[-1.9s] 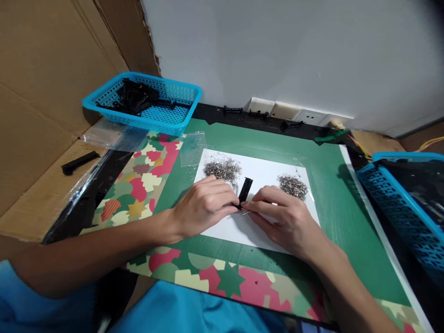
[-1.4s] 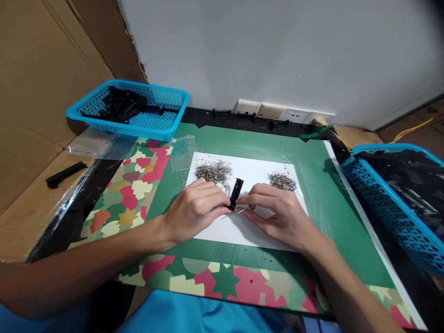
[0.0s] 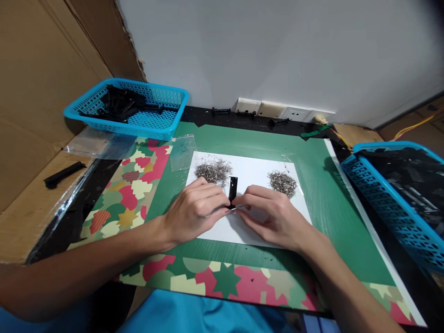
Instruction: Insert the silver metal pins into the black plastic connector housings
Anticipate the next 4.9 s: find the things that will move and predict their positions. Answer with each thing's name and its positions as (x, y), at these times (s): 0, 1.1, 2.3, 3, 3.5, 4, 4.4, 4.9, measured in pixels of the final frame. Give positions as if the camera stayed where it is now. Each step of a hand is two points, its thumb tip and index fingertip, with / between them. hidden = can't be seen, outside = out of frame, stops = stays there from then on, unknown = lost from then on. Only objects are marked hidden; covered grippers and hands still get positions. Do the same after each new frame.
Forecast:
black plastic connector housing: (233, 191) (237, 192) (243, 199) (238, 202) (236, 202) (242, 195) outside hidden
thin silver metal rod: (234, 209) (240, 217) hidden (250, 182) (246, 189) (258, 191) hidden hidden
left hand: (229, 206)/(227, 208) (227, 204)/(230, 206) (231, 206)/(234, 199) (231, 207)/(233, 206) (232, 207)/(233, 206) (231, 201)/(235, 193) (227, 197)/(235, 186) (224, 194)/(236, 180)
right hand: (242, 210)/(233, 209) (240, 212)/(238, 217) (262, 188)/(248, 189) (244, 188)/(242, 195) (243, 194)/(238, 202) (259, 191)/(254, 192) (426, 173)/(416, 175) unknown

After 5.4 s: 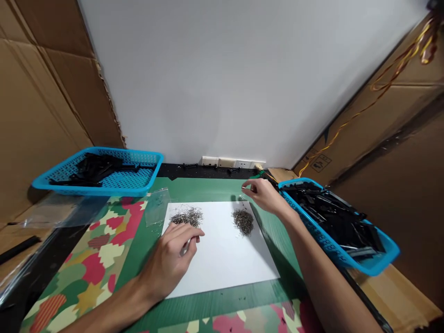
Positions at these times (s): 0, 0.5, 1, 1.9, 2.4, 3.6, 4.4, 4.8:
black plastic connector housing: (234, 170) (231, 172) (212, 239) (204, 264) (206, 292) (198, 222) (197, 221) (201, 213)
thin silver metal rod: hidden hidden hidden (230, 229) (205, 226) (214, 236) (215, 241) (223, 242)
left hand: (192, 237)/(203, 237) (193, 239)/(205, 240) (204, 241)/(208, 230) (208, 264)/(208, 264) (210, 291)/(213, 291) (198, 230)/(201, 233) (195, 228)/(196, 231) (198, 228)/(194, 223)
right hand: (246, 186)/(245, 186) (230, 176)/(234, 171) (213, 236)/(214, 238) (231, 230)/(227, 235) (208, 227)/(202, 229) (212, 228)/(210, 231) (204, 228)/(202, 230) (214, 223)/(210, 228)

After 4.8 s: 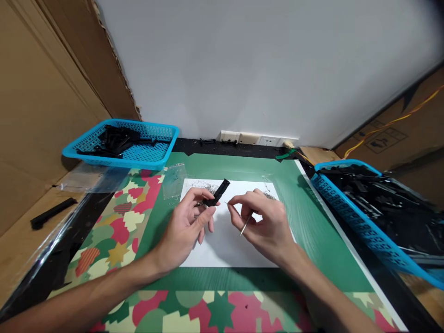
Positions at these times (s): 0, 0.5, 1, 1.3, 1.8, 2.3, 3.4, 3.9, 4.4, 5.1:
black plastic connector housing: (219, 192) (222, 201) (224, 201) (224, 201) (225, 201) (226, 210) (221, 221) (222, 221) (221, 221) (265, 199)
thin silver metal rod: (245, 226) (237, 246) (241, 247) (242, 247) (243, 243) (248, 234) (231, 199) (229, 199) (230, 203) hidden
left hand: (216, 207)/(212, 201) (220, 217)/(210, 210) (221, 220)/(212, 214) (222, 220)/(212, 214) (222, 220)/(211, 213) (221, 221)/(217, 213) (216, 227)/(220, 221) (215, 226)/(220, 221) (216, 226)/(220, 222) (213, 229)/(224, 207)
right hand: (234, 205)/(230, 209) (230, 217)/(225, 221) (233, 218)/(226, 223) (232, 216)/(224, 221) (231, 216)/(223, 220) (235, 213)/(228, 217) (225, 204)/(226, 210) (222, 208)/(224, 215) (225, 209)/(225, 220) (285, 205)/(280, 207)

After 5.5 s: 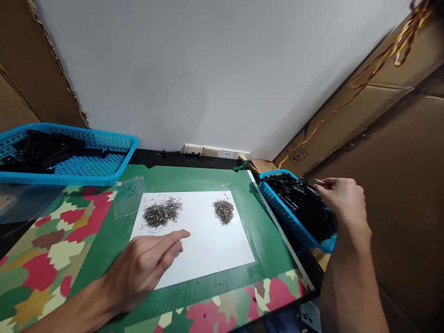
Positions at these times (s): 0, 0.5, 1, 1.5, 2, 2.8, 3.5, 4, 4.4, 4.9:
black plastic connector housing: hidden hidden hidden hidden hidden (183, 218) (169, 212) (154, 210) (159, 215) (156, 204)
thin silver metal rod: hidden hidden hidden hidden hidden (188, 254) (206, 218) (205, 219) (179, 227) (177, 228)
left hand: (173, 247)/(188, 234) (173, 247)/(187, 238) (175, 254)/(188, 255) (176, 250)/(189, 250) (175, 246)/(185, 247) (179, 225)/(184, 214) (167, 211)/(169, 208) (153, 202)/(152, 213) (158, 205)/(155, 209) (164, 206)/(159, 200)

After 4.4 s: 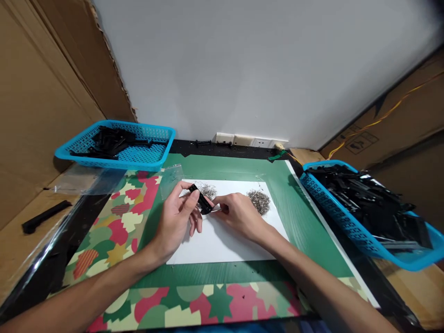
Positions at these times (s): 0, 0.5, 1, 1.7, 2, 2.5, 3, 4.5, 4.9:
black plastic connector housing: (201, 199) (197, 188) (198, 190) (197, 190) (193, 188) (198, 187) (203, 197) (214, 197) (216, 199)
thin silver metal rod: (216, 212) (214, 213) (216, 212) (214, 210) (205, 217) (220, 202) (226, 201) (228, 235) (225, 234)
left hand: (201, 190)/(196, 193) (206, 192)/(199, 186) (202, 191)/(202, 189) (201, 191)/(200, 189) (197, 189)/(198, 187) (205, 195)/(205, 187) (217, 207)/(213, 203) (215, 212)/(225, 190) (213, 215)/(221, 187)
right hand: (220, 211)/(212, 211) (218, 211)/(216, 212) (216, 213)/(213, 214) (217, 211)/(214, 211) (205, 219)/(202, 217) (217, 203)/(216, 206) (216, 204)/(218, 208) (229, 218)/(216, 216) (228, 217)/(217, 215)

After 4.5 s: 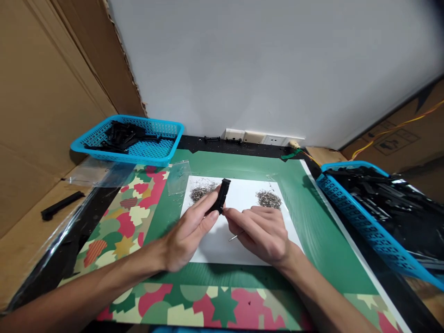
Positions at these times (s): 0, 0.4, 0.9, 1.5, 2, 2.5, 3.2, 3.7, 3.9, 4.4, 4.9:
black plastic connector housing: (221, 196) (223, 197) (224, 200) (231, 204) (231, 211) (225, 217) (225, 217) (225, 216) (229, 213) (224, 216) (223, 218)
thin silver metal rod: (234, 237) (231, 236) (234, 223) (240, 215) (239, 205) (237, 195) (232, 199) (236, 196) (245, 187) (226, 216) (226, 221)
left hand: (221, 212)/(233, 188) (219, 214)/(229, 186) (213, 207)/(223, 189) (219, 212)/(222, 200) (222, 218)/(224, 211) (221, 220)/(222, 223) (220, 222)/(222, 223) (221, 219)/(221, 221) stops
right hand: (236, 219)/(223, 216) (235, 217)/(223, 215) (231, 211)/(222, 211) (240, 207)/(230, 210) (243, 203)/(232, 200) (227, 204)/(232, 205) (223, 205)/(227, 213) (226, 201)/(230, 208) (238, 194)/(237, 198) (230, 216)/(225, 221) (231, 218)/(227, 228)

